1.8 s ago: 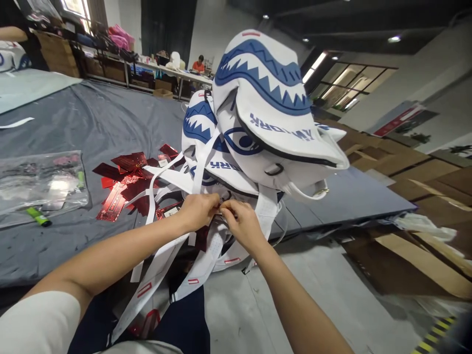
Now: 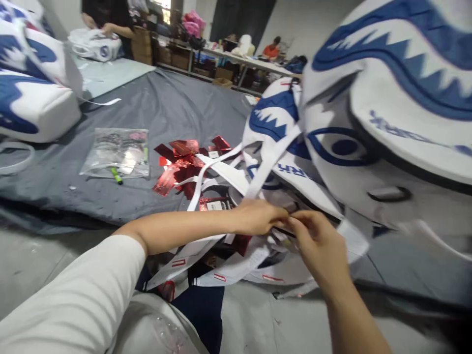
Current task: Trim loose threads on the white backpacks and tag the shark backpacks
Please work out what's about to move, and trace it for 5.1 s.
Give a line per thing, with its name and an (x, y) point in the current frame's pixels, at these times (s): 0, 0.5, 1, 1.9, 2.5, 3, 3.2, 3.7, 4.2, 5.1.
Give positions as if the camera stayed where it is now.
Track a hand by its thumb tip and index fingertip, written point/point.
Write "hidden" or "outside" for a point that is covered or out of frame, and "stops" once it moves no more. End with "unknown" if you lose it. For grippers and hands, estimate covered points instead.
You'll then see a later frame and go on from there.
red and black hang tag set: (242, 243) (238, 244) (238, 243) (252, 224) stops
red and black hang tag set: hidden hidden hidden (183, 173) (197, 168) (243, 187) (264, 196) (325, 222) (332, 207) (329, 222)
left hand: (276, 221)/(280, 221) (272, 221)/(275, 222) (274, 217)/(277, 217) (177, 170)/(179, 173) (196, 159)/(198, 159) (307, 169)/(306, 173) (311, 170)/(310, 175) (381, 195)/(365, 189) (363, 186)/(359, 184) (360, 196)/(368, 200)
right hand: (288, 219)/(287, 219) (283, 218)/(284, 217) (282, 215)/(282, 215) (187, 156)/(189, 155) (241, 178)/(247, 166) (397, 206)/(399, 192) (403, 206)/(396, 194) (449, 209)/(424, 201) (463, 195)/(451, 189) (407, 206)/(391, 208)

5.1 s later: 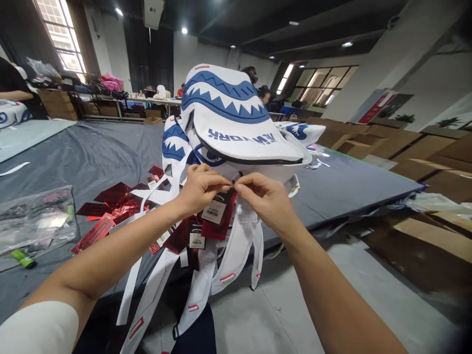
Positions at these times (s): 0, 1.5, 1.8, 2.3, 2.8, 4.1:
left hand: (227, 186)/(232, 186) (222, 189)/(226, 193) (220, 189)/(222, 191) (222, 189)/(223, 191) (222, 188)/(223, 190) (224, 192)/(227, 190)
right hand: (236, 185)/(235, 188) (234, 189)/(234, 196) (233, 192)/(234, 199) (232, 190)/(232, 197) (232, 191)/(233, 197) (231, 192)/(237, 184)

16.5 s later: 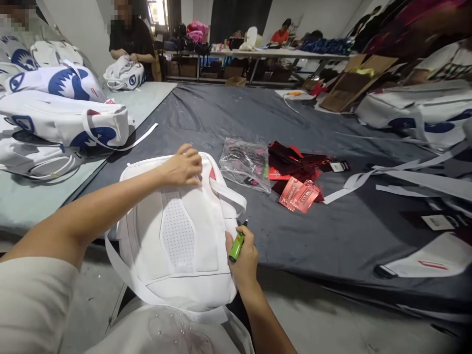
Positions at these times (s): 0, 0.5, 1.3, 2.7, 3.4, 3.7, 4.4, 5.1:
green thread trimming tool: (237, 244) (261, 242) (238, 218) (236, 209) (233, 212) (229, 214) (194, 310) (174, 263)
white backpack with mesh back panel: (177, 234) (177, 220) (161, 205) (163, 203) (164, 212) (164, 214) (122, 248) (175, 257)
left hand: (203, 184)/(196, 177) (208, 212)/(206, 197) (205, 219)/(201, 213) (205, 217)/(202, 211) (203, 219)/(200, 212) (202, 219)/(199, 212) (169, 248)/(156, 236) (176, 205)/(185, 182)
right hand: (227, 234)/(236, 228) (243, 229)/(254, 216) (215, 204)/(216, 213) (215, 200)/(216, 210) (212, 202)/(213, 213) (211, 202)/(213, 214) (170, 256)/(158, 248) (166, 245)/(162, 236)

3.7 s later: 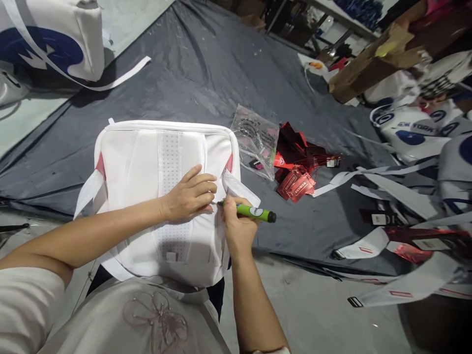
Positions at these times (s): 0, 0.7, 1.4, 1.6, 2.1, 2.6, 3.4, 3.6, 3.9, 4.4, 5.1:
green thread trimming tool: (252, 211) outside (184, 269) (214, 250) (206, 253) (202, 190) (219, 215) (229, 224) (208, 219) (203, 220) (202, 219)
white backpack with mesh back panel: (165, 200) (131, 313) (174, 244) (173, 244) (177, 234) (171, 230) (164, 229) (162, 229) (166, 230) (166, 227) (162, 226)
left hand: (217, 213)/(211, 202) (224, 315)/(189, 280) (179, 188)/(194, 159) (178, 199)/(205, 155) (179, 200)/(208, 155) (184, 192)/(203, 156) (188, 195)/(212, 157) (188, 194)/(211, 157) (189, 191)/(208, 156) (188, 188)/(205, 158) (187, 188)/(204, 158)

